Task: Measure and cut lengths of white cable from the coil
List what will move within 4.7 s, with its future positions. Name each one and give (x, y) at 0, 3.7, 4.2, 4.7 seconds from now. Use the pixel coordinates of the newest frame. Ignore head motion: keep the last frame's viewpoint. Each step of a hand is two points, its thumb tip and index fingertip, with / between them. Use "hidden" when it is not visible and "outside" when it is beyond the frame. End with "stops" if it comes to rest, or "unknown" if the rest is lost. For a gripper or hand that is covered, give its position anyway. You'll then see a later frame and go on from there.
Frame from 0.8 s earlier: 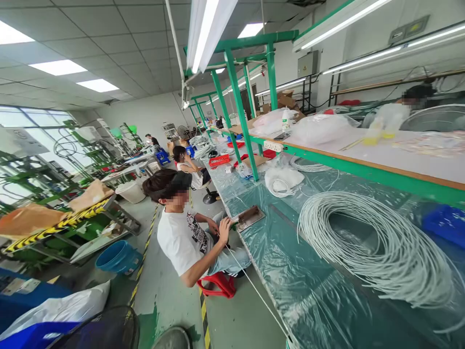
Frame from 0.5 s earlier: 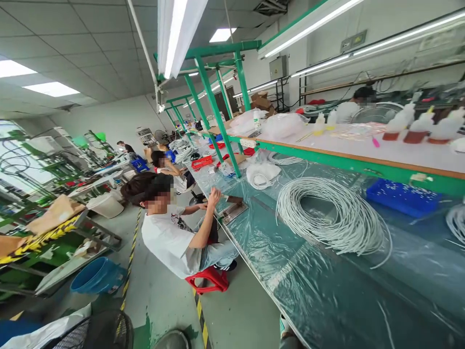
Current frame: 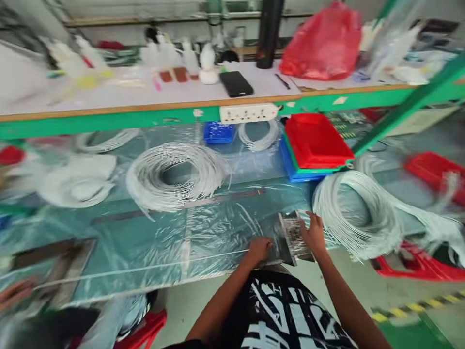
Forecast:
white cable length: (145, 267) (217, 295) (198, 228) hidden
left hand: (270, 245)/(273, 250) (209, 344)/outside (112, 301)/(124, 317) (126, 182)/(128, 184)

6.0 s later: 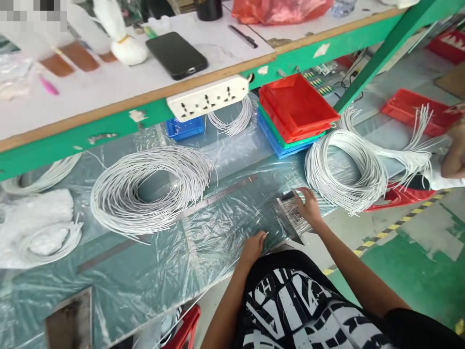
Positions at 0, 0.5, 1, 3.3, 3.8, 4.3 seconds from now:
white cable length: (196, 294) (202, 280) (185, 272) (177, 267) hidden hidden
white cable length: hidden hidden hidden hidden outside (126, 348)
left hand: (264, 236)/(266, 238) (279, 220)/(280, 223) (283, 221)/(284, 224) outside/(140, 345) (64, 232)/(67, 232) (196, 271)/(191, 262)
right hand: (298, 197)/(295, 191) (288, 196)/(290, 184) (287, 198)/(291, 185) (215, 223)/(222, 220) (193, 173)/(197, 173) (230, 224)/(232, 221)

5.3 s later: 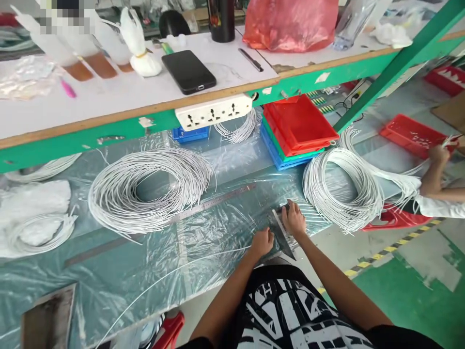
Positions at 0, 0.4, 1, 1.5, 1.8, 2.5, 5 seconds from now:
white cable length: (174, 269) (181, 300) (158, 295) (176, 280) (178, 279) (185, 286) hidden
left hand: (271, 235)/(272, 235) (269, 241)/(272, 238) (261, 236)/(265, 241) (273, 237)/(277, 239) (275, 241)/(277, 240) (281, 248)/(280, 246) (74, 237)/(77, 234)

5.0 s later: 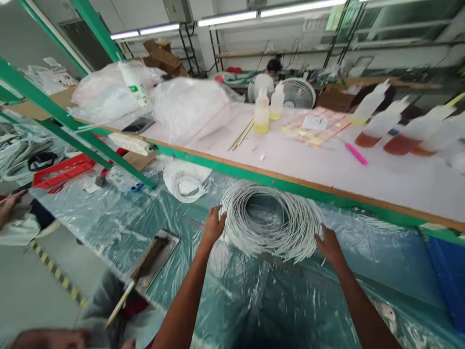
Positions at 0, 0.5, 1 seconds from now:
left hand: (224, 211)/(223, 207) outside/(215, 341) outside

